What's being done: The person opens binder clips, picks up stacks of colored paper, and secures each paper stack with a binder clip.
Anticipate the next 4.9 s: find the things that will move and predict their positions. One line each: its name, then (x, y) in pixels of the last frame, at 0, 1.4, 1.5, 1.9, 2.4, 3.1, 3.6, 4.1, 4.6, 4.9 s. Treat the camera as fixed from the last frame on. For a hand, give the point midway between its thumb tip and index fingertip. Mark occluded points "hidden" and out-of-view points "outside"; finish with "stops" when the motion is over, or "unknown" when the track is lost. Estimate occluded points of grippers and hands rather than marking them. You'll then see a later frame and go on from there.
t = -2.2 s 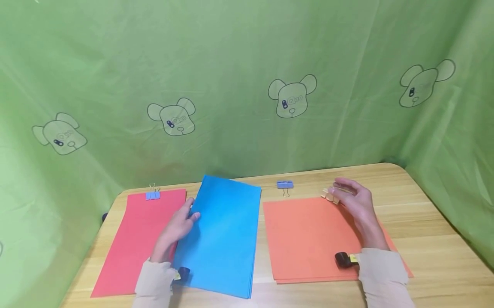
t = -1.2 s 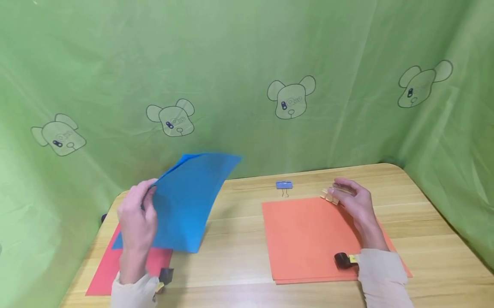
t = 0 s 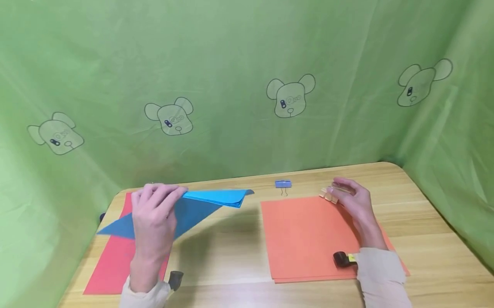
blue paper stack: (181, 212) (194, 218) (195, 219) (193, 219) (189, 214) (198, 216) (201, 223) (204, 230) (208, 199) (207, 199)
left hand: (193, 190) (199, 213) (191, 214) (171, 214) (163, 204) (181, 208) unknown

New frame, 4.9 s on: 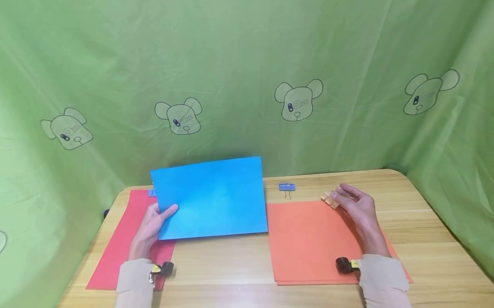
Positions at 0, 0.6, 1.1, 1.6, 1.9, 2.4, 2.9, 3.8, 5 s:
blue paper stack: (211, 198) (217, 200) (219, 202) (219, 202) (220, 202) (221, 202) (223, 203) (229, 204) (238, 205)
pale yellow binder clip: (330, 201) (330, 198) (334, 202) (332, 204) (328, 200) (326, 199) (327, 194) (325, 190) (324, 187)
left hand: (191, 204) (197, 204) (198, 205) (199, 205) (199, 205) (200, 205) (202, 205) (207, 205) (215, 206)

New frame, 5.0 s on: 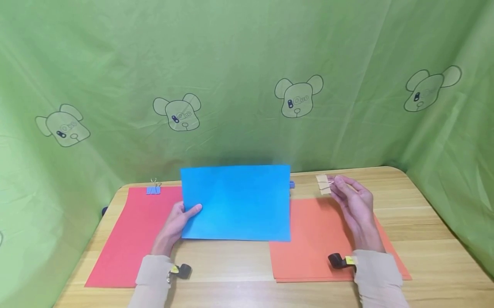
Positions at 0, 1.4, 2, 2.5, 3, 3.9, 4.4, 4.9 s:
blue paper stack: (237, 203) (243, 206) (245, 206) (246, 206) (245, 205) (245, 202) (247, 199) (246, 192)
pale yellow binder clip: (323, 185) (314, 187) (311, 188) (310, 189) (310, 188) (302, 191) (302, 186) (300, 185)
right hand: (347, 178) (337, 180) (334, 180) (333, 181) (333, 181) (324, 182) (326, 179) (324, 178)

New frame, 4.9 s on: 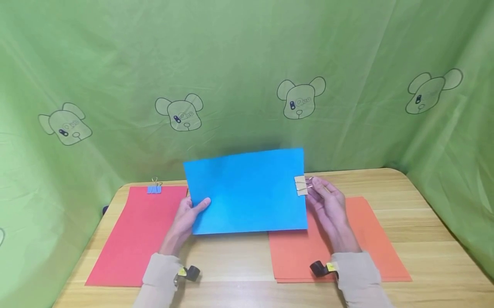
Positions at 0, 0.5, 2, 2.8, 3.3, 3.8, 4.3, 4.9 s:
blue paper stack: (248, 192) (250, 192) (253, 204) (247, 236) (242, 247) (228, 235) (216, 232) (218, 229)
pale yellow binder clip: (301, 186) (302, 183) (300, 187) (283, 200) (274, 208) (253, 188) (230, 181) (225, 182)
left hand: (222, 196) (224, 195) (223, 201) (231, 216) (238, 220) (221, 207) (205, 207) (204, 207)
right hand: (325, 179) (326, 178) (320, 180) (301, 188) (289, 194) (303, 187) (302, 188) (297, 184)

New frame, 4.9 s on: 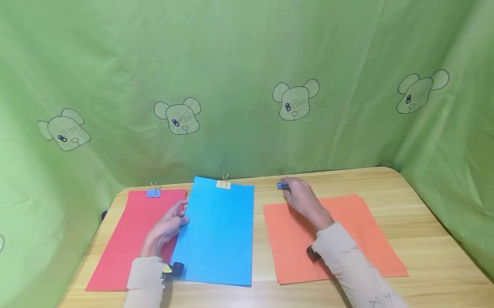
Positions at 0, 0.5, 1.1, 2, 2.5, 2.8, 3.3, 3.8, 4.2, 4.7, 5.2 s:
purple-blue binder clip: (283, 186) (281, 189) (288, 199) (309, 216) (309, 218) (315, 219) (325, 217) (331, 216) stops
left hand: (203, 209) (203, 206) (204, 205) (209, 203) (230, 203) (248, 204) (278, 205) (290, 212) (291, 215) (292, 215) (289, 204)
right hand: (294, 184) (292, 186) (300, 187) (320, 198) (320, 205) (323, 205) (333, 206) (339, 206) stops

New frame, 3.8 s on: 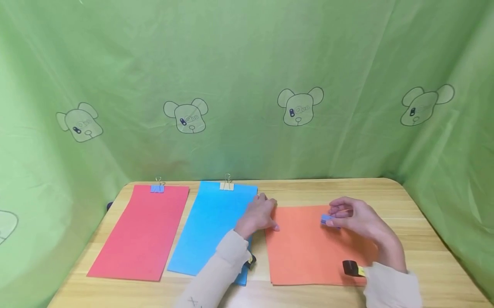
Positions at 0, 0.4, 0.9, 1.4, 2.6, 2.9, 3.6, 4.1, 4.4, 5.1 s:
orange paper stack: (326, 244) (327, 245) (327, 243) (319, 240) (284, 197) (276, 191) (270, 194) (273, 199) (277, 199) (272, 195)
left hand: (289, 216) (290, 218) (290, 218) (288, 207) (257, 180) (246, 179) (239, 184) (253, 191) (254, 189) (248, 190)
right hand: (338, 212) (342, 214) (341, 215) (341, 213) (335, 208) (334, 206) (333, 209) (332, 216) stops

